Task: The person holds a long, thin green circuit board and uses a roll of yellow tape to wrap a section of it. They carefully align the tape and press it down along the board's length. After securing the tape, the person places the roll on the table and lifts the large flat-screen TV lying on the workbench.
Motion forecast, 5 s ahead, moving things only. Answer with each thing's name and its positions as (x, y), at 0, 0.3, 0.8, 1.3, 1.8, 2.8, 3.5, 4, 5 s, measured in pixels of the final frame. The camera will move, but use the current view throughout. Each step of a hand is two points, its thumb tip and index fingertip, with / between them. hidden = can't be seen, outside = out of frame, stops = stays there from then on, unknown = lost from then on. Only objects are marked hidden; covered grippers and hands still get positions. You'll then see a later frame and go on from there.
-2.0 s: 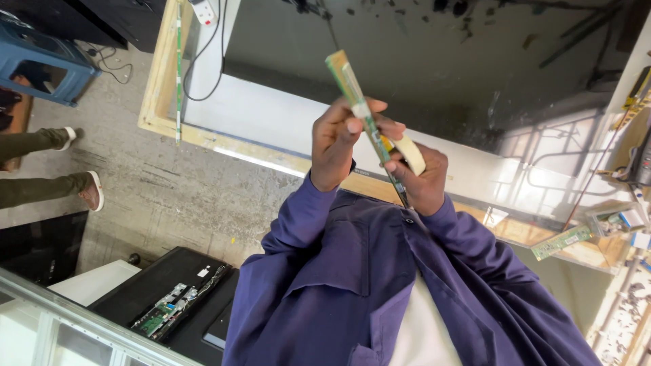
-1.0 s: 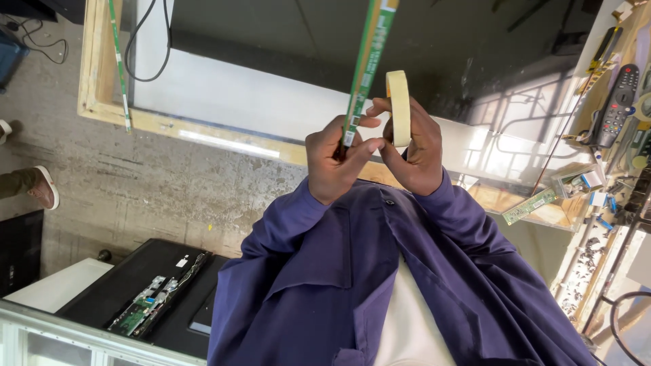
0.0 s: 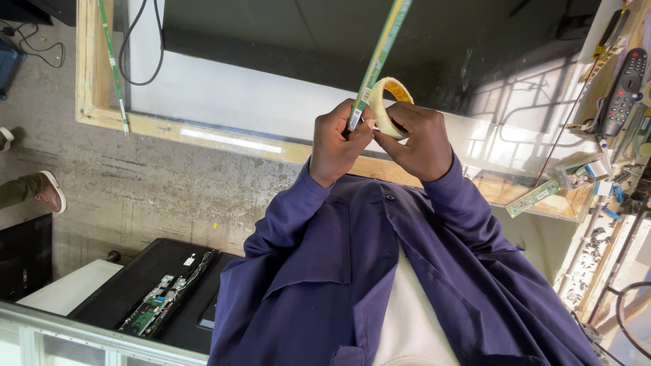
long thin green circuit board: (378, 59) (355, 61) (387, 69) (394, 71) (385, 84) (396, 78) (389, 92) (393, 75) (387, 79)
left hand: (367, 119)/(371, 123) (359, 112)/(361, 106) (354, 115)/(358, 105) (357, 109)/(360, 115) (361, 113)/(360, 129) (355, 123)/(364, 117) (365, 129)/(377, 133) (361, 121)/(365, 115) (359, 125)/(375, 126)
right hand: (376, 131)/(385, 129) (404, 129)/(398, 130) (396, 135)/(391, 131) (395, 137)/(390, 133) (400, 140)/(396, 134) (398, 141)/(396, 136) (405, 138)/(400, 135) (390, 138)/(388, 131) (399, 133)/(396, 127)

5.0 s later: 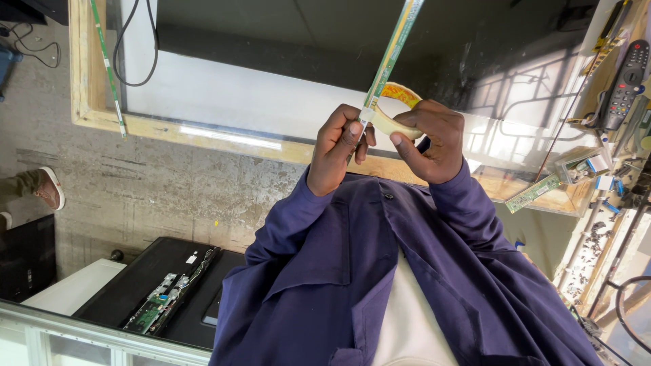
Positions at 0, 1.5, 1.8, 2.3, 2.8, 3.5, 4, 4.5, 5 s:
long thin green circuit board: (382, 76) (375, 77) (350, 77) (339, 79) (344, 93) (358, 133) (386, 170) (357, 143) (361, 122)
roll of yellow tape: (397, 111) (413, 86) (376, 127) (373, 138) (392, 131) (404, 136) (408, 134) (402, 126) (404, 126)
left hand: (354, 123)/(371, 124) (354, 111)/(363, 138) (342, 97)/(358, 127) (339, 102)/(361, 119) (327, 109)/(313, 72) (378, 146)/(380, 119) (385, 157)/(393, 146) (368, 141)/(372, 142) (354, 125)/(364, 117)
right hand: (395, 132)/(392, 125) (410, 96)/(408, 105) (372, 138)/(371, 144) (346, 171)/(352, 158) (373, 157)/(376, 152) (381, 162)/(375, 158) (385, 160)/(378, 125) (394, 151)/(392, 142) (400, 149)/(397, 146)

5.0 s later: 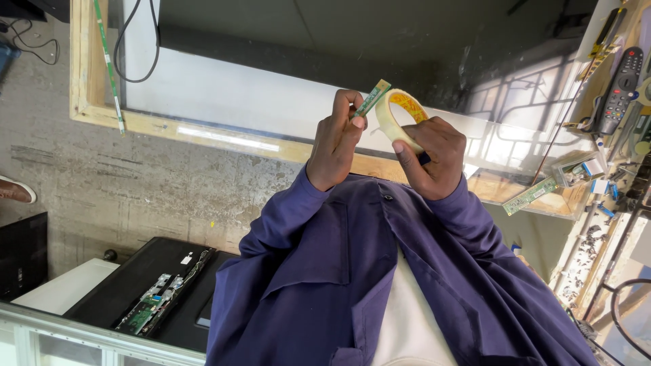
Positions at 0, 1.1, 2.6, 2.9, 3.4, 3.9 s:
long thin green circuit board: (360, 114) (339, 132) (359, 145) (366, 134) (358, 138) (357, 128)
left hand: (354, 116)/(364, 110) (363, 104)/(366, 131) (367, 126)/(375, 145) (361, 120)/(369, 148) (374, 141)/(364, 131) (354, 124)/(360, 132)
right hand: (399, 143)/(396, 139) (393, 129)/(390, 128) (391, 147)/(393, 141) (394, 145)/(395, 138) (393, 146)/(393, 137) (383, 150)/(388, 141)

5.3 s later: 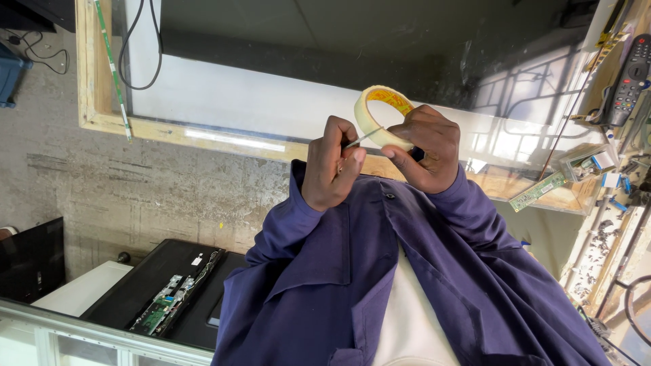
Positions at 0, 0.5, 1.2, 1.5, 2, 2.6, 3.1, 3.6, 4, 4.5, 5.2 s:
long thin green circuit board: (352, 143) (354, 136) (365, 130) (363, 131) (370, 137) (365, 133) (361, 133) (362, 138) (351, 132) (277, 151) (313, 130)
roll of yellow tape: (386, 118) (387, 115) (395, 114) (391, 112) (390, 112) (387, 113) (387, 108) (355, 115) (344, 117) stops
left hand: (360, 146)/(356, 148) (363, 136)/(359, 128) (354, 128)/(371, 137) (362, 131)/(361, 146) (371, 137)/(365, 154) (368, 134)/(358, 152) (363, 134)/(353, 147) (364, 137)/(360, 156) (347, 124)/(342, 158) (174, 148)/(219, 141) (351, 148)/(349, 142)
right hand: (384, 149)/(386, 139) (380, 147)/(385, 135) (383, 144)/(386, 135) (377, 142)/(384, 137) (380, 140)/(390, 139) (369, 133)/(383, 137) (364, 132)/(376, 132) (356, 133)/(360, 120) (337, 161)/(328, 151) (340, 162)/(335, 164) (371, 160)/(370, 148)

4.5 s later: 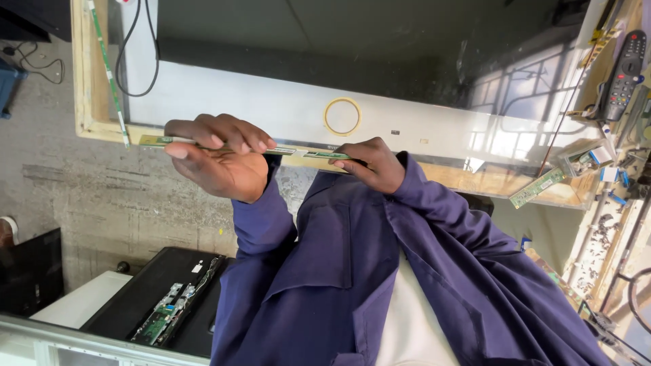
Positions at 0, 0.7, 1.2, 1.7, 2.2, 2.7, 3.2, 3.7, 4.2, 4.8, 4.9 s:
long thin green circuit board: (277, 150) (309, 130) (282, 155) (133, 135) (99, 97) stops
roll of yellow tape: (342, 116) (342, 116) (342, 116) (342, 116) (342, 116) (351, 119) (519, 131) (557, 132) (562, 135) stops
left hand: (173, 149)/(218, 141) (349, 147)/(347, 141) (270, 162)/(268, 154) (138, 137)/(124, 130) (203, 99)/(187, 83) (352, 136)/(356, 131) (336, 111)/(334, 95) (298, 97)/(310, 87) (390, 135)/(395, 118) (414, 163)/(425, 161) (418, 169)/(427, 169)
right hand: (339, 161)/(334, 163) (370, 159)/(368, 147) (338, 149)/(339, 131) (345, 138)/(343, 117) (385, 137)/(391, 117) (365, 142)/(361, 130) (507, 143)/(515, 138) (531, 146)/(556, 134) (423, 136)/(424, 134) (418, 150)/(404, 152) (422, 156)/(409, 161)

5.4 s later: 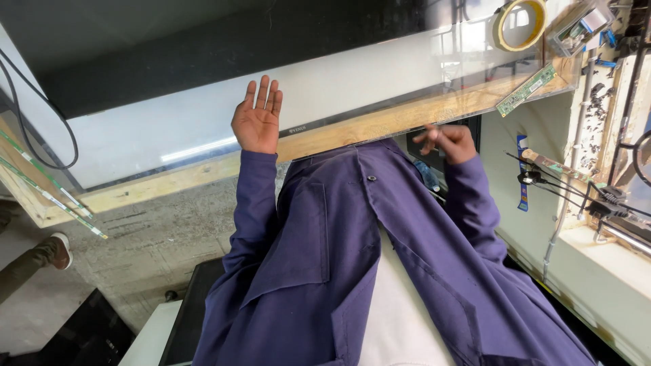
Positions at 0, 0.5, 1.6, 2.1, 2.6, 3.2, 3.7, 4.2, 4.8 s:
large black flat-screen TV panel: (254, 33) (254, 33) (254, 33) (254, 33) (254, 33) outside outside (231, 72) (292, 151)
left hand: (250, 100)/(254, 83) (248, 98)/(249, 85) (247, 102)/(247, 87) (249, 98)/(249, 85) (248, 102)/(246, 86) (249, 102)/(248, 85) (251, 100)/(249, 87) (238, 86)/(248, 91) (294, 133)/(300, 135)
right hand: (429, 132)/(431, 151) (429, 45)/(413, 59) (475, 12)/outside (493, 3)/outside outside outside outside outside outside

